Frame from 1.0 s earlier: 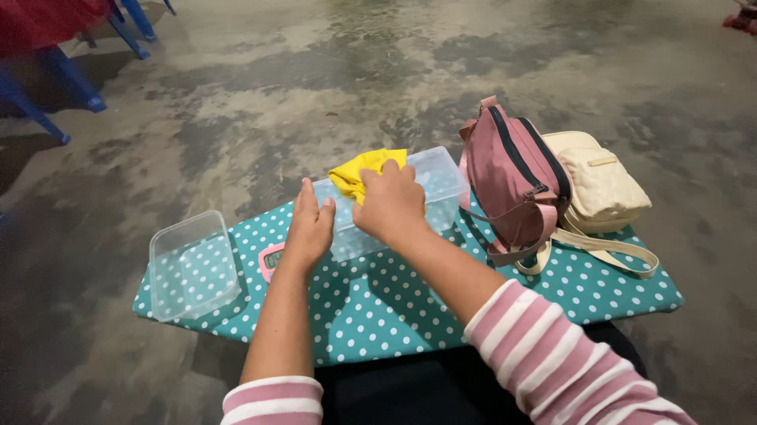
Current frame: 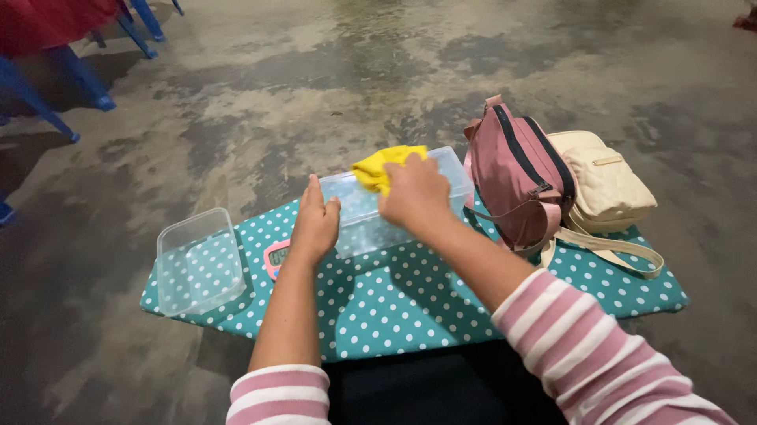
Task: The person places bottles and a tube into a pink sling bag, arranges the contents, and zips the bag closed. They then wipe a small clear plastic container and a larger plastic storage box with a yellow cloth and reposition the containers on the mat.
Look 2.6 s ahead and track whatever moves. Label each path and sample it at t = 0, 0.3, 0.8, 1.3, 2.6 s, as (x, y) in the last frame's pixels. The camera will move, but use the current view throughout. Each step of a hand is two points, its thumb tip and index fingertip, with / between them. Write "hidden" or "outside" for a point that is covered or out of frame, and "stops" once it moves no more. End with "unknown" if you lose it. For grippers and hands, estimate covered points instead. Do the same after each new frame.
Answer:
yellow cloth: (386, 168) (429, 154) (356, 174) (439, 151) (357, 192)
left hand: (333, 199)/(311, 176) (334, 197)/(312, 174) (332, 196)/(311, 176) (333, 195)/(311, 176) (323, 182)/(308, 176)
right hand: (387, 196)/(389, 176) (427, 182)/(430, 160) (355, 211)/(360, 186) (440, 177)/(443, 152) (376, 217)/(363, 196)

